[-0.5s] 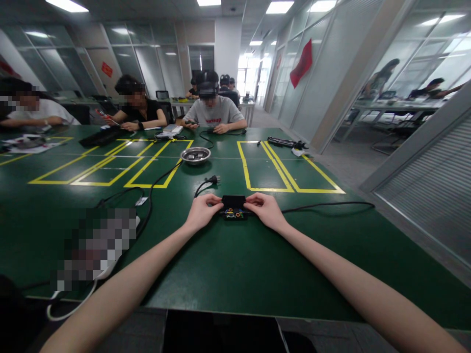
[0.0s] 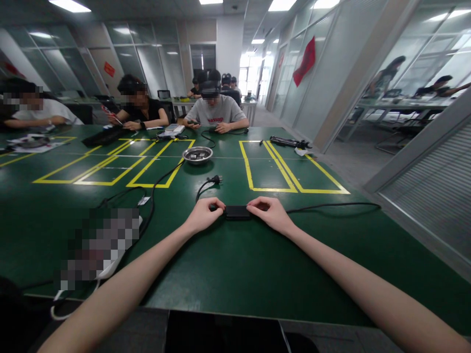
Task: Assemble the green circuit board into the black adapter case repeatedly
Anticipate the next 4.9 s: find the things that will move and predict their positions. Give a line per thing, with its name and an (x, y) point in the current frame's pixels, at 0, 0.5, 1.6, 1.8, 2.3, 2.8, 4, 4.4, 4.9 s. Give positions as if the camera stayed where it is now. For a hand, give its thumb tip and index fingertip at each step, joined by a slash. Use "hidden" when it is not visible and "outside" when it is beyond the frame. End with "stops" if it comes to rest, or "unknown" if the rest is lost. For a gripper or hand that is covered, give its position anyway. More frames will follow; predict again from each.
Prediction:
black adapter case lid: (236, 211) (238, 210) (239, 215) (237, 214) (244, 211) (245, 215) (320, 172) (295, 183) (329, 180)
black adapter case base: (237, 217) (238, 216) (239, 221) (237, 221) (244, 217) (245, 221) (318, 176) (295, 187) (328, 183)
left hand: (220, 210)/(225, 212) (230, 214)/(227, 211) (237, 224)/(237, 216) (232, 230)/(238, 205) (239, 221)/(244, 208) (240, 224)/(238, 215) (238, 230)/(244, 220) stops
right hand: (246, 208)/(247, 210) (243, 215)/(244, 212) (243, 223)/(237, 217) (246, 213)/(238, 212) (248, 212)/(242, 207) (245, 225)/(241, 216) (315, 174)/(327, 178) (294, 188)/(299, 189) (324, 184)/(330, 184)

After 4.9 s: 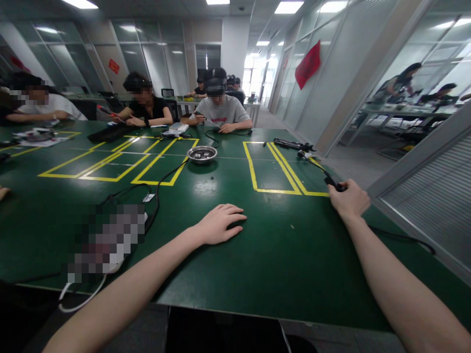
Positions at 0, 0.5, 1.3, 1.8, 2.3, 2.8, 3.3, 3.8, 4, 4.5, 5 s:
green circuit board with attached power cords: hidden (329, 187) (329, 188) (324, 190) (319, 191) (245, 234) (245, 226) (241, 227) (241, 226) (239, 222) (239, 219)
black adapter case lid: (333, 183) (324, 191) (321, 188) (314, 189) (306, 191) (238, 224) (238, 217) (248, 200) stops
black adapter case base: (331, 186) (327, 194) (328, 193) (321, 195) (315, 197) (244, 240) stops
left hand: (241, 230)/(247, 221) (241, 230)/(247, 222) (241, 230)/(245, 222) (241, 231)/(246, 224) (240, 231)/(246, 223) (245, 242)/(241, 227) (238, 240)/(237, 222) (238, 242)/(241, 218) (236, 243)/(240, 218) (239, 234)/(238, 219) (238, 226)/(237, 215)
right hand: (328, 187)/(333, 187) (330, 187)/(330, 187) (319, 191)/(325, 184) unknown

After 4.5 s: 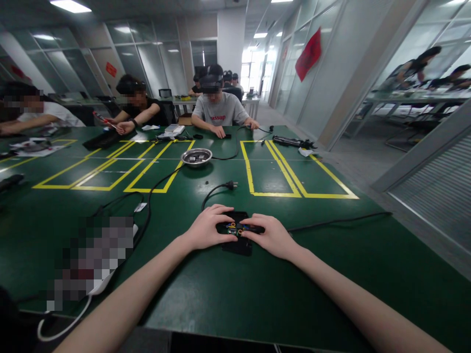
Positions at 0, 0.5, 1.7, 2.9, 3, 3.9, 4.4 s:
black adapter case base: (237, 247) (237, 247) (237, 247) (237, 229) stops
left hand: (236, 242)/(235, 226) (235, 234)/(234, 221) (221, 239)/(222, 238) (221, 226)/(228, 223) (220, 227)/(228, 221) (222, 227)/(226, 226) (223, 214)/(225, 213)
right hand: (240, 233)/(237, 227) (243, 231)/(236, 222) (248, 235)/(246, 239) (254, 226)/(249, 229) (254, 226)/(247, 227) (253, 226)/(251, 233) (251, 216)/(245, 214)

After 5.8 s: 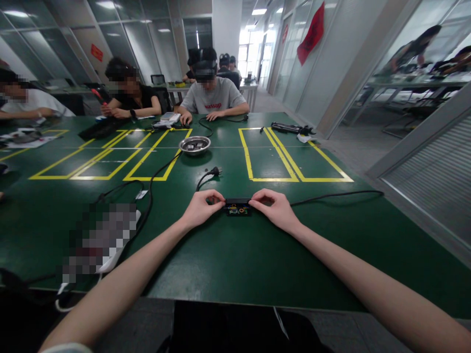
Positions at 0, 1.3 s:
left hand: (223, 204)/(224, 204) (232, 212)/(227, 205)
right hand: (249, 203)/(252, 204) (249, 213)/(243, 204)

